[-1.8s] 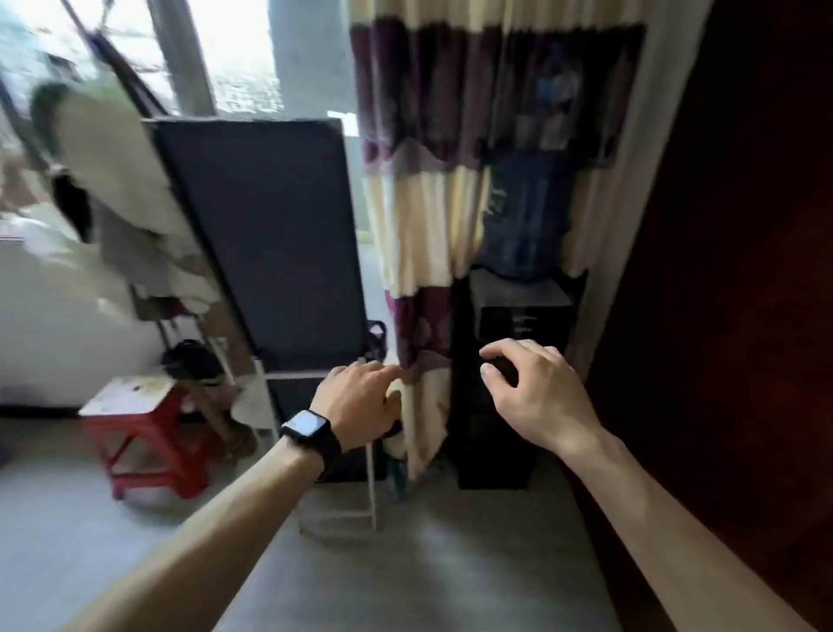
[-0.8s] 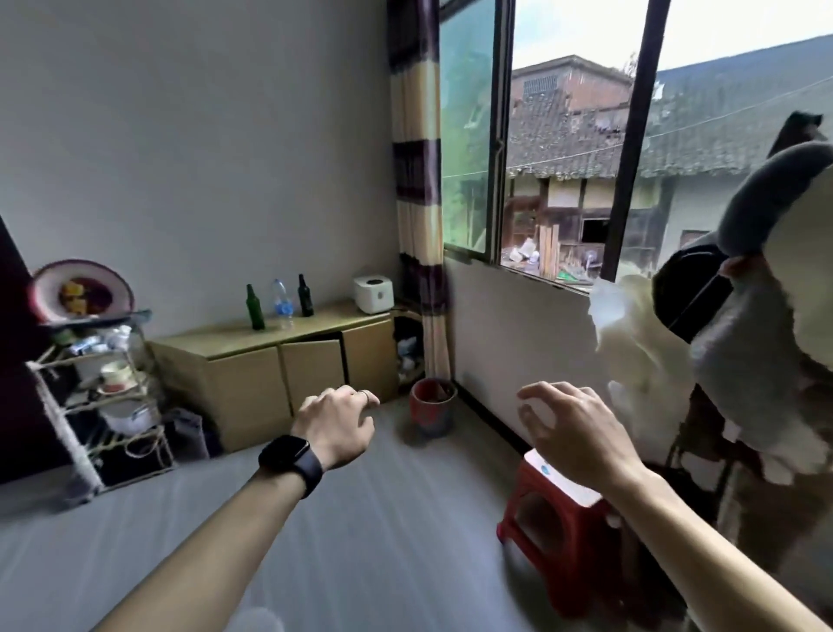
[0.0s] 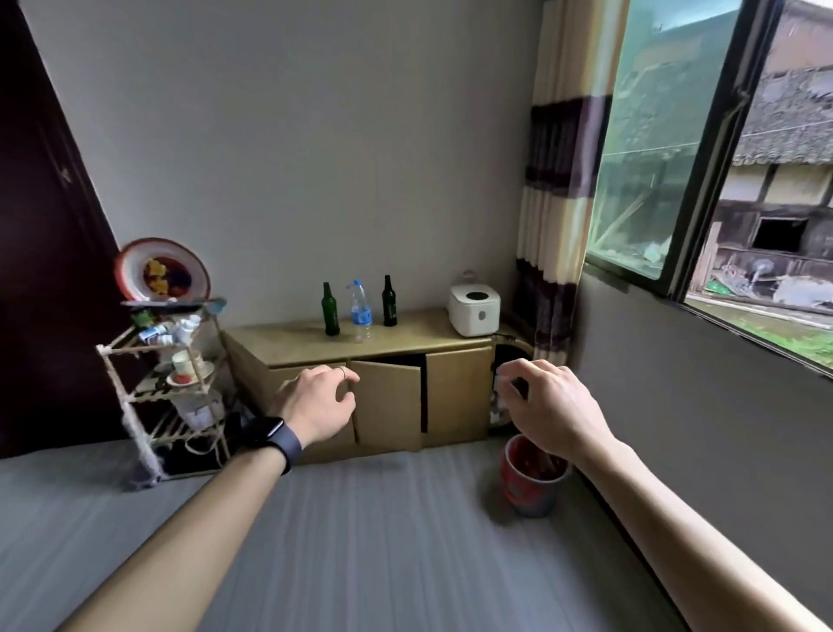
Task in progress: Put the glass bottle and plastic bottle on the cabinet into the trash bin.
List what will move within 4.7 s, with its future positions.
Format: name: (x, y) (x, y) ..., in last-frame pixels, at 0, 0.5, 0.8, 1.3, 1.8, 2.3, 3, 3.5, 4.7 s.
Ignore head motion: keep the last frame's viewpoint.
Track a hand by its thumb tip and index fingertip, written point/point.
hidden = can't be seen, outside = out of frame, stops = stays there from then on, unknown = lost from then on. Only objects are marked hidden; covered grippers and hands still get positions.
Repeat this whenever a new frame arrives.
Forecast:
green glass bottle: (329, 311) (329, 311) (329, 311) (329, 311) (329, 311) (335, 305) (429, 286) (492, 368) (526, 445)
green glass bottle: (389, 302) (389, 302) (389, 302) (389, 302) (389, 302) (389, 301) (461, 319) (514, 385) (529, 457)
left hand: (350, 391)/(358, 378) (342, 306)/(345, 302) (332, 286)/(334, 283) (328, 275)/(329, 271) (332, 279)/(329, 281) (337, 276)/(332, 280) (430, 258)/(425, 262) (496, 336)/(489, 337) (538, 420)/(539, 421)
right hand: (502, 384)/(502, 377) (437, 302)/(436, 297) (410, 278)/(410, 276) (384, 265)/(385, 263) (378, 268)/(384, 266) (387, 275)/(390, 276) (459, 287)/(461, 287) (518, 348)/(522, 350) (535, 431)/(537, 434)

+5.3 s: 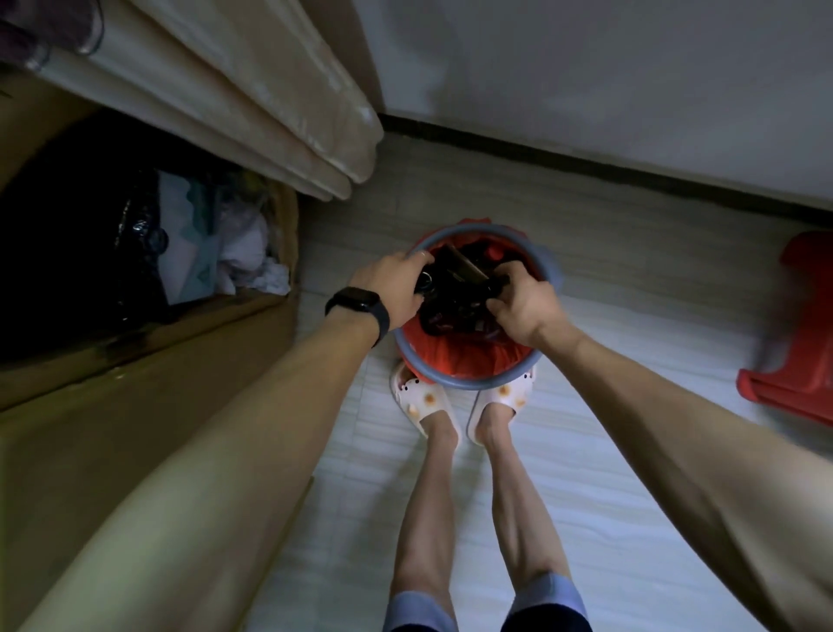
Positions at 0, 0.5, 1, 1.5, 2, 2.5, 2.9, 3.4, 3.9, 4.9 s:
clear plastic bottle with blue cap: outside outside outside outside outside outside outside (642, 510) (556, 361) (476, 335)
brown cardboard piece: (466, 265) (466, 265) (466, 265) (466, 265) (466, 265) (466, 265) (466, 265) (466, 265) (466, 265) (432, 281)
left hand: (419, 294)/(429, 253) (421, 437)/(422, 382) unknown
right hand: (493, 302)/(501, 273) (586, 447)/(561, 422) unknown

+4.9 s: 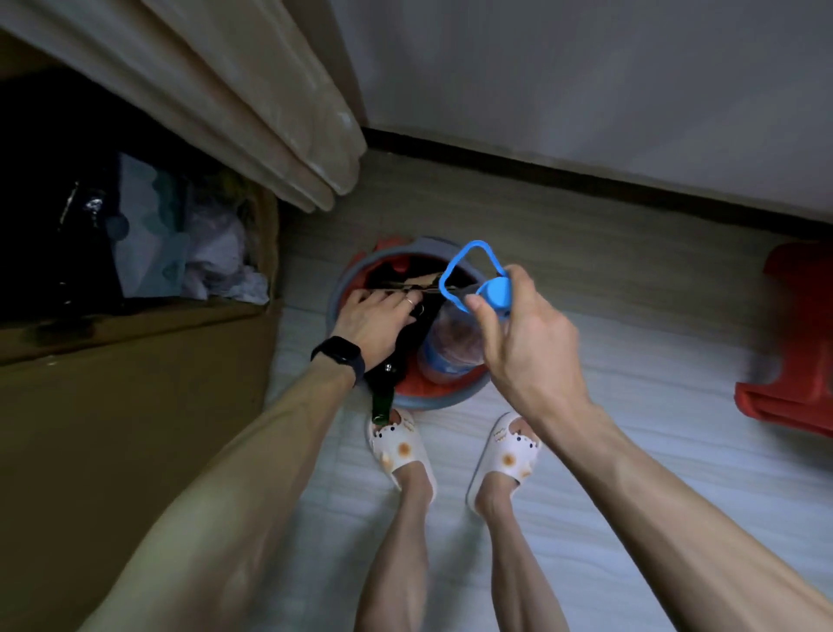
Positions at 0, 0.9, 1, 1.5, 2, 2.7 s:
clear plastic bottle with blue cap: (458, 334) (451, 281) (447, 266) (448, 254) (476, 252) (476, 252)
red trash bin with gray rim: (414, 323) (414, 323) (414, 323) (414, 323) (426, 277) (498, 207)
brown cardboard piece: (414, 287) (409, 225) (409, 221) (390, 221) (396, 246) (396, 246)
left hand: (408, 313)/(414, 292) (386, 253)/(390, 233) (385, 256)/(389, 235) (360, 263)/(383, 210) (351, 292)/(342, 238) (420, 224)/(414, 202)
right hand: (475, 293)/(504, 264) (457, 239)/(479, 231) (446, 214)/(468, 213) (441, 184)/(466, 180) (486, 335)/(484, 317) (561, 252)/(571, 233)

